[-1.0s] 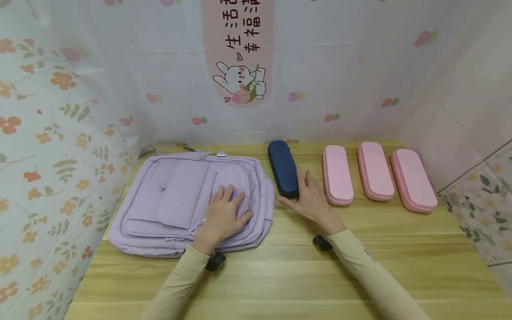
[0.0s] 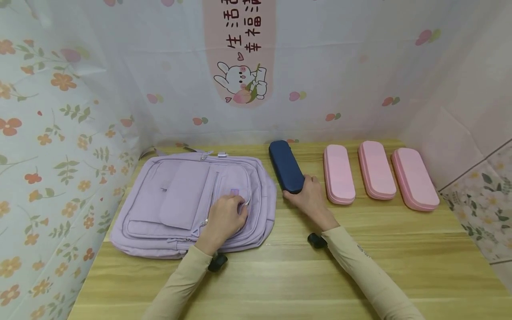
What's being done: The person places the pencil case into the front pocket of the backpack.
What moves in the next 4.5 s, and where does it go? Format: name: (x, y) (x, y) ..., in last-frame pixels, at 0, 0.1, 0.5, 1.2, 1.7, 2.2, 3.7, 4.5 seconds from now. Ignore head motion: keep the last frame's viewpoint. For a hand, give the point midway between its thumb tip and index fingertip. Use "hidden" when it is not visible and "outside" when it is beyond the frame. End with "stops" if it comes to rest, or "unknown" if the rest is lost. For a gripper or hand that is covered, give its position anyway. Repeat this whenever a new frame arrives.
navy blue pencil case: (286, 166) (287, 166) (290, 167) (285, 170) (270, 176) (251, 193) (213, 209) (212, 209)
left hand: (246, 206) (244, 205) (242, 199) (218, 183) (203, 177) (195, 174) stops
right hand: (298, 185) (298, 185) (302, 184) (300, 188) (289, 195) (277, 206) (234, 210) (231, 207)

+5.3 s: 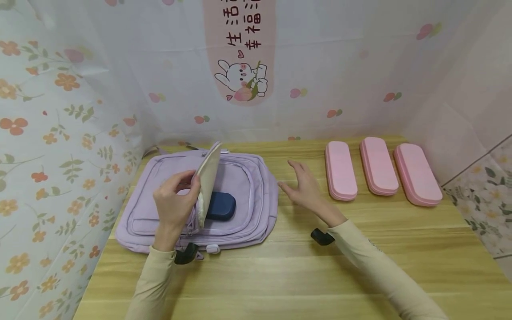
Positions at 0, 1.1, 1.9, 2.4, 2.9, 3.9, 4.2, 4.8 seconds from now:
pink pencil case: (341, 171) (340, 169) (341, 168) (336, 166) (326, 163) (274, 172) (257, 182) (239, 181)
right hand: (286, 172) (342, 176) (349, 185) (346, 184) (338, 181) (294, 186) (279, 192) (264, 185)

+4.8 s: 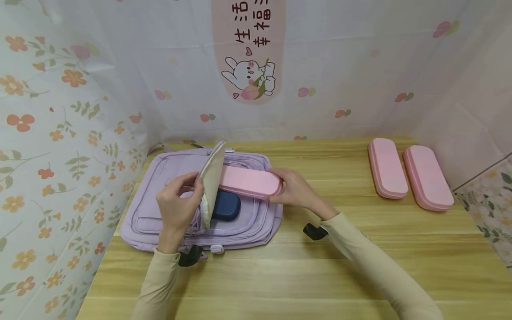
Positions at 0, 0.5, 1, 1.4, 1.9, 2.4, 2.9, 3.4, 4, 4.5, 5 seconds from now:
pink pencil case: (246, 181) (236, 176) (230, 176) (228, 176) (235, 178) stops
left hand: (201, 176) (200, 176) (200, 176) (201, 176) (204, 177) (207, 179) (208, 179) (210, 180) stops
right hand: (270, 185) (260, 178) (248, 179) (243, 180) (256, 174) (282, 169) (321, 167) (358, 167) (386, 179) (395, 187) (396, 188)

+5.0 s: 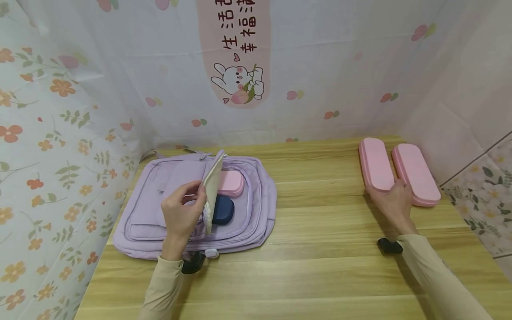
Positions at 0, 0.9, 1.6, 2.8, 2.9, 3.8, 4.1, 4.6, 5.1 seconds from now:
pink pencil case: (377, 165) (348, 158) (305, 167) (256, 200) (255, 203) (235, 199) (229, 198) stops
left hand: (204, 185) (203, 185) (203, 185) (203, 183) (203, 180) (214, 177) stops
right hand: (385, 186) (361, 180) (325, 186) (289, 212) (288, 212) (264, 199) (254, 200) (247, 201) (242, 202)

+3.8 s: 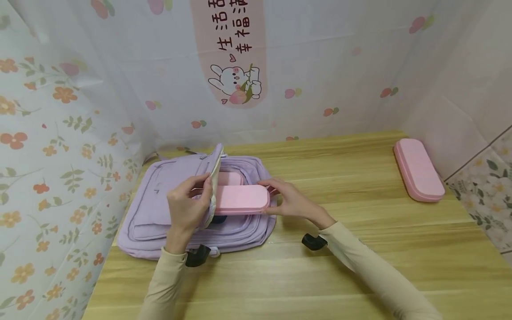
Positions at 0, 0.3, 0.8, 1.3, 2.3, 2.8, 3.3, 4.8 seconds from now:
left hand: (212, 177) (210, 178) (212, 179) (212, 179) (219, 183) (222, 184) (224, 186) (225, 188)
right hand: (263, 199) (253, 199) (246, 200) (241, 201) (299, 179) (333, 162) (381, 156) (432, 186)

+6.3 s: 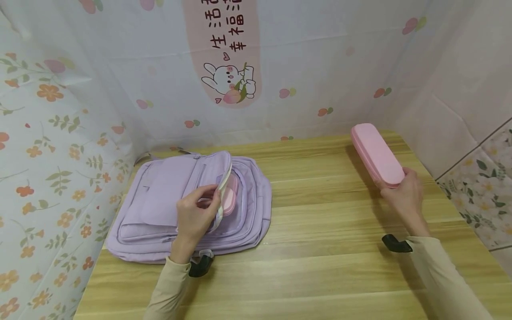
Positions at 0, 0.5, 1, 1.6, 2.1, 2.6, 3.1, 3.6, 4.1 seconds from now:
pink pencil case: (378, 156) (360, 154) (344, 157) (321, 164) (289, 170) (261, 184) (245, 177) (236, 175) (234, 177)
right hand: (395, 176) (380, 174) (366, 176) (342, 182) (314, 186) (292, 192) (279, 180) (260, 174) (252, 179)

